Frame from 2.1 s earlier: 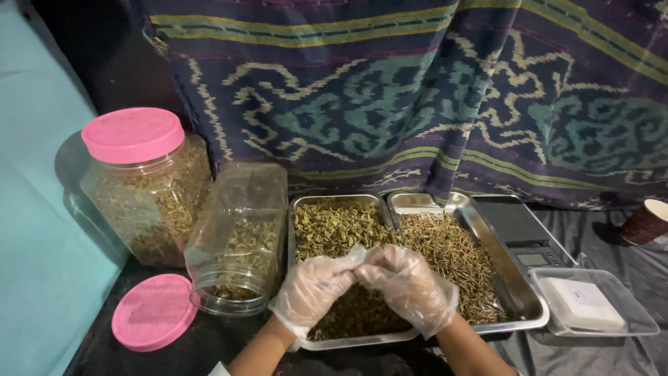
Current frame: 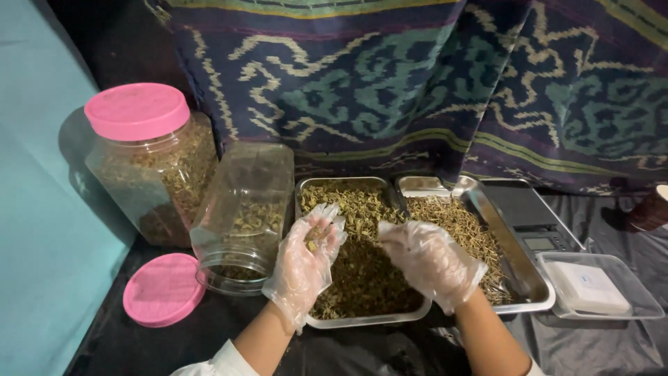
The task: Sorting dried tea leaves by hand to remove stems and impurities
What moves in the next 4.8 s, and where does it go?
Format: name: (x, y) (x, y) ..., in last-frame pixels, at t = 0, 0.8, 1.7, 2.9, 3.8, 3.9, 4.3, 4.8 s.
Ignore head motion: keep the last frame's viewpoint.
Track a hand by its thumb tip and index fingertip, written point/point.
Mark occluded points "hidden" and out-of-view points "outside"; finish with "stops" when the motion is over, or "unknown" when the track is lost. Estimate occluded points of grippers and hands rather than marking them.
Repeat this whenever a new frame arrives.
left hand: (310, 220)/(314, 222) (309, 220)/(316, 218) (308, 217)/(316, 213) (321, 214)/(330, 214) (308, 221)/(317, 215) (308, 220)/(317, 215) (317, 220)/(327, 216) (311, 223)/(321, 218)
right hand: (389, 245)/(377, 242) (383, 246)/(383, 251) (375, 241)/(364, 225) (359, 233)/(360, 225) (356, 259)/(350, 253) (362, 252)/(354, 245) (371, 233)/(370, 217) (356, 253)/(351, 248)

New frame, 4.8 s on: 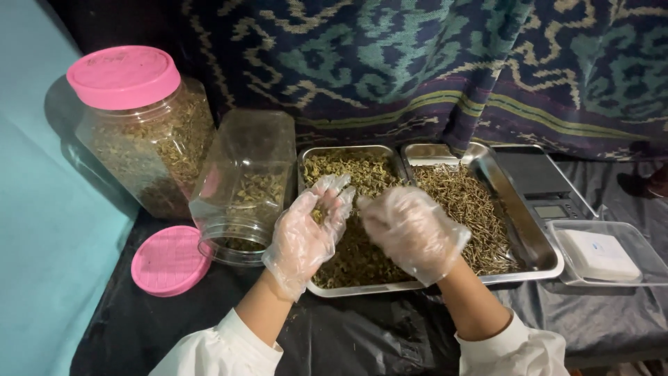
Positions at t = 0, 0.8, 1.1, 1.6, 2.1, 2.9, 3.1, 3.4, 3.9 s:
right hand: (359, 223)/(353, 218) (380, 209)/(380, 210) (398, 192)/(391, 187) (391, 222)/(393, 226) (392, 214)/(383, 203) (392, 205)/(388, 194) (383, 205)/(376, 192) (370, 227)/(365, 217) (372, 222)/(372, 214)

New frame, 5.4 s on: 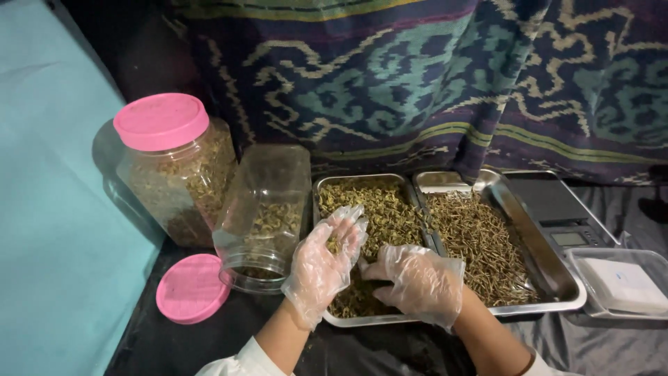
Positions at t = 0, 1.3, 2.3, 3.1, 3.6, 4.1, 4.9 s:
small bunch of dried tea stems and leaves: (334, 242) (334, 245) (358, 262) (333, 242) (333, 241) (332, 241) (343, 247)
left hand: (327, 225)/(340, 215) (329, 223)/(344, 212) (358, 237)/(370, 233) (326, 219)/(338, 214) (326, 219)/(337, 213) (326, 216)/(337, 211) (341, 223)/(352, 219)
right hand: (378, 293)/(368, 276) (394, 244)/(383, 237) (386, 244)/(379, 237) (368, 241)/(363, 234) (386, 243)/(383, 235) (375, 252)/(375, 243) (399, 231)/(399, 229)

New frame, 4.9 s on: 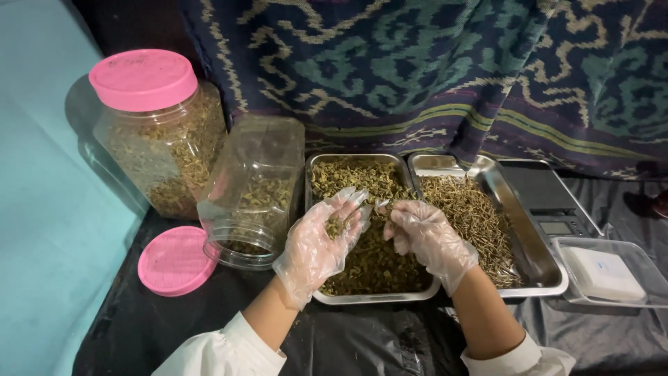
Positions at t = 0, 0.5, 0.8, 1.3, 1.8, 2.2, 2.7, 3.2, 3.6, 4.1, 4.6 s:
small bunch of dried tea stems and leaves: (335, 226) (337, 227) (343, 234) (343, 233) (321, 218) (319, 216) (332, 228) (317, 215) stops
left hand: (335, 200)/(346, 197) (339, 202)/(350, 197) (345, 206)/(361, 202) (344, 209)/(362, 201) (318, 192)/(324, 191) (317, 191)/(324, 187) (335, 197)/(342, 194) (314, 196)/(321, 190) stops
right hand: (392, 212)/(393, 210) (392, 210)/(393, 212) (388, 216)/(385, 215) (385, 231)/(356, 217) (377, 228)/(373, 232) (357, 246)/(357, 245) (362, 223)/(362, 212) (367, 249)/(358, 232) (368, 236)/(362, 225) (353, 219)/(349, 209) (381, 219)/(376, 209)

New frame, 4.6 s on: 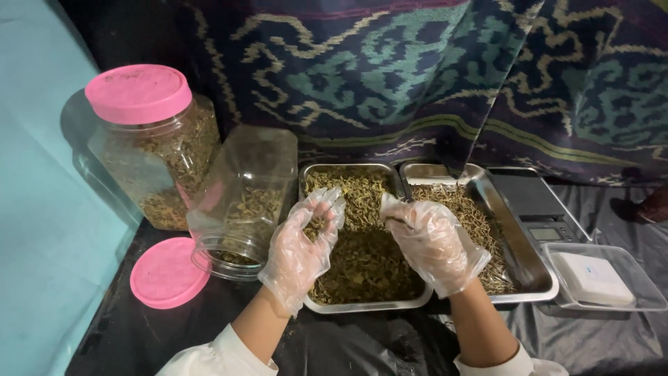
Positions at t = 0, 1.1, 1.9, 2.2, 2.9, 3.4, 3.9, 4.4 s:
small bunch of dried tea stems and leaves: (314, 227) (323, 231) (326, 232) (332, 234) (318, 233) (318, 230) (322, 230) (327, 232)
left hand: (310, 208)/(314, 202) (320, 210)/(328, 203) (322, 210)/(328, 207) (325, 213)/(341, 205) (314, 212)/(321, 203) (313, 212)/(317, 205) (316, 213)/(322, 209) (322, 213)/(329, 210)
right hand: (376, 227)/(371, 218) (379, 221)/(375, 213) (416, 219)/(387, 201) (403, 217)/(395, 215) (356, 278)/(342, 244) (380, 228)/(371, 214) (403, 210)/(380, 204) (394, 235)/(384, 205)

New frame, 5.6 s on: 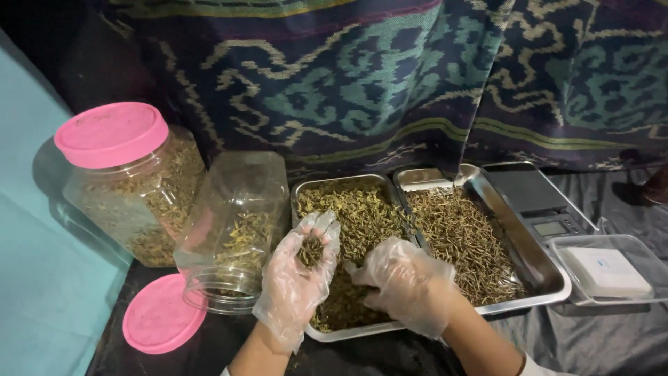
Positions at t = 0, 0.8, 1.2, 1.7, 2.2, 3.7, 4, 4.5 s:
small bunch of dried tea stems and leaves: (310, 252) (329, 258) (339, 263) (316, 254) (317, 254) (310, 254) stops
left hand: (305, 228)/(319, 212) (322, 235)/(331, 230) (333, 238)/(339, 236) (308, 235)/(315, 229) (308, 231)/(316, 224) (303, 232)/(308, 226) stops
right hand: (365, 291)/(357, 279) (371, 263)/(360, 256) (365, 275)/(357, 264) (344, 276)/(340, 260) (384, 237)/(381, 230) (402, 227)/(400, 231) (376, 234)/(379, 229) (390, 259)/(377, 250)

